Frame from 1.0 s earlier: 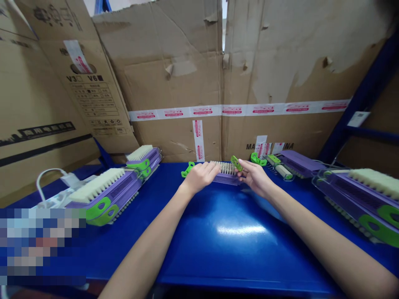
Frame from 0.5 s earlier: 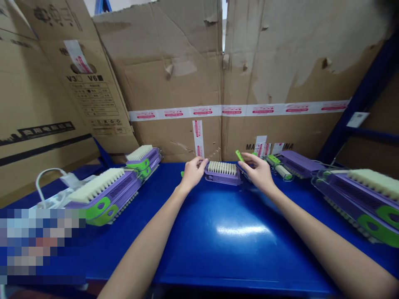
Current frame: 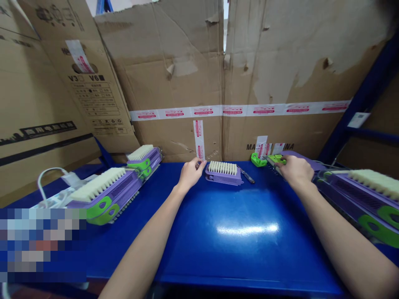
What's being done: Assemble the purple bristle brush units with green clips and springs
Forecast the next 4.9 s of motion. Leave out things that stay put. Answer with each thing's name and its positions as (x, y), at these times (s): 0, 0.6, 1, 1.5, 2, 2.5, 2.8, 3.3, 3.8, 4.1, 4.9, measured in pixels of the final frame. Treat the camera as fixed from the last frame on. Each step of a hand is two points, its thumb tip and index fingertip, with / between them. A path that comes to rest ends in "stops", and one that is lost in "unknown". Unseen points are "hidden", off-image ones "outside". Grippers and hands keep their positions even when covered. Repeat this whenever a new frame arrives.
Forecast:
green roller insert: (261, 162) (279, 166) (285, 169) stops
thin metal spring: (211, 155) (212, 156) hidden hidden hidden hidden (270, 159) (269, 160) (269, 164) hidden hidden
green plastic clip: (187, 170) (187, 170) (187, 170) (187, 170) (187, 170) (187, 170) hidden hidden hidden hidden (208, 162)
left hand: (205, 162)/(204, 164) (206, 163)/(205, 165) (213, 169)/(211, 165) (223, 172)/(224, 168) (219, 170)/(224, 168) (215, 167)/(214, 157) (210, 166)/(209, 156) (210, 166)/(209, 156) (208, 166)/(207, 157) (199, 168)/(194, 164) (206, 166)/(205, 158)

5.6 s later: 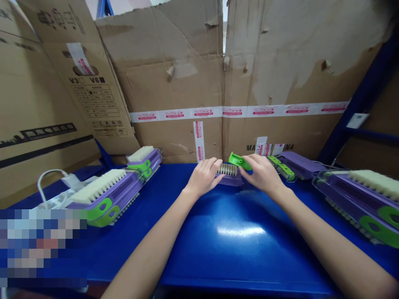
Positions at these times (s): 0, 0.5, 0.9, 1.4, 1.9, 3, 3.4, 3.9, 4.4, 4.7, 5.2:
purple bristle brush body: (227, 175) (227, 175) (227, 175) (227, 175) (227, 175) (227, 175) (227, 175) (223, 175) (224, 176) (226, 173) (257, 150)
green plastic clip: (239, 162) (262, 169) (262, 167) (261, 167) (260, 167) (264, 171) stops
left hand: (224, 174)/(224, 162) (215, 172)/(214, 161) (216, 173)/(215, 162) (215, 174)/(215, 162) (213, 174)/(212, 162) (213, 174)/(210, 163) (214, 174)/(211, 165) (217, 180)/(214, 164) (218, 183)/(213, 164) (219, 181)/(214, 162) (216, 179)/(211, 163)
right hand: (241, 167)/(241, 161) (265, 176)/(267, 174) (267, 173)/(267, 173) (267, 175)/(265, 174) (265, 176)/(264, 174) (274, 162)/(284, 163) (271, 159)/(277, 157) (230, 185)/(228, 166) (229, 187)/(228, 165) (229, 181)/(231, 163) (255, 157)/(266, 145)

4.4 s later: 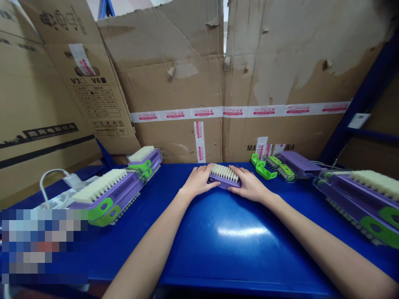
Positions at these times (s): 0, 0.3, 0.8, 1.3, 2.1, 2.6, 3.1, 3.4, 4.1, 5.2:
purple bristle brush body: (224, 176) (226, 174) (258, 150) (290, 150) (292, 151) (292, 150) (293, 151) (293, 151) (295, 152) (300, 152)
left hand: (219, 183)/(214, 165) (219, 182)/(214, 163) (216, 179)/(212, 163) (216, 181)/(211, 173) stops
right hand: (230, 187)/(229, 165) (229, 181)/(232, 163) (256, 157)/(267, 145) (286, 154)/(304, 146) (292, 152)/(307, 147) (292, 150)/(307, 145) (292, 151)/(308, 146) (292, 155)/(307, 149) (294, 156)/(308, 151) (307, 147)/(326, 139)

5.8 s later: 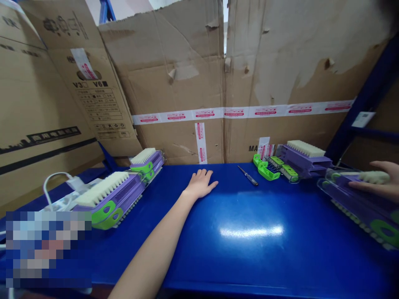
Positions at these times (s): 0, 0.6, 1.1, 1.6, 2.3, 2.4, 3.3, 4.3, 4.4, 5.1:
purple brush with green end: (327, 179) (282, 168) (227, 183) (233, 185) (224, 182) (224, 181) (208, 170) (215, 171) (215, 173) (211, 175)
clear plastic cap: (328, 180) (261, 160) (212, 177) hidden hidden hidden (222, 167) (228, 174) (228, 176) (234, 178)
left hand: (218, 182)/(213, 174) (217, 181)/(212, 171) (203, 174)/(207, 164) (230, 179)/(228, 170) (233, 186)/(222, 169) (232, 186)/(222, 169) (197, 168)/(199, 163) (221, 182)/(214, 165) (221, 185)/(214, 167) (218, 188)/(210, 166)

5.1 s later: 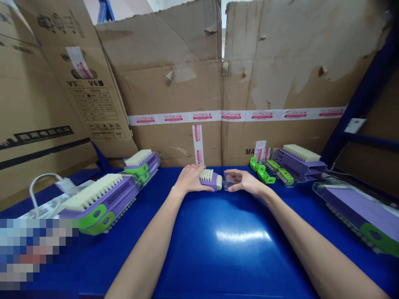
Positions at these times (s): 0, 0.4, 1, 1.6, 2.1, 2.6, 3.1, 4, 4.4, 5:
purple brush with green end: (207, 179) (205, 177) (205, 176) (205, 176) (205, 177) (205, 177) (205, 172) (195, 171) (194, 173) (193, 175)
clear plastic cap: (230, 181) (228, 179) (232, 174) (229, 168) stops
small screwdriver: hidden hidden hidden hidden (239, 174) (234, 170) (228, 165) (224, 175) (224, 175) (221, 179)
green roller insert: (219, 182) (217, 178) (217, 177) (217, 178) (216, 179) (216, 179) (217, 172) (210, 171) stops
left hand: (214, 191)/(206, 169) (213, 189)/(204, 168) (213, 187)/(204, 167) (213, 187)/(204, 167) (215, 187)/(203, 169) (214, 189)/(203, 168) (214, 180)/(205, 164) (208, 176)/(204, 164) stops
right hand: (227, 191)/(222, 172) (222, 184)/(225, 174) (229, 180)/(235, 166) (232, 178)/(232, 176) (245, 178)/(246, 175) (246, 176)/(246, 172) (233, 171)/(231, 165) (227, 175)/(221, 172) (226, 175)/(220, 173) (223, 180)/(217, 171)

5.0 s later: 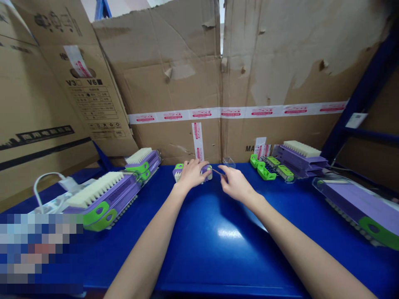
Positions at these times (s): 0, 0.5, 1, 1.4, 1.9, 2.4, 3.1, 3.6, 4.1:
green roller insert: (209, 171) (209, 170) (209, 170) (209, 170) (209, 170) (211, 168) (214, 169) (218, 171) (224, 167)
left hand: (210, 171)/(208, 164) (209, 171)/(210, 164) (210, 171)/(210, 164) (210, 172)/(209, 166) (210, 171)/(211, 166) (211, 171)/(211, 166) (216, 173)/(217, 167) (219, 173)/(219, 167) (221, 173)/(216, 165)
right hand: (223, 177)/(217, 168) (218, 180)/(217, 171) (219, 181)/(217, 173) (220, 177)/(217, 170) (219, 179)/(217, 175) (229, 173)/(228, 174) (225, 181)/(225, 177) (219, 179)/(218, 169) (222, 173)/(222, 169)

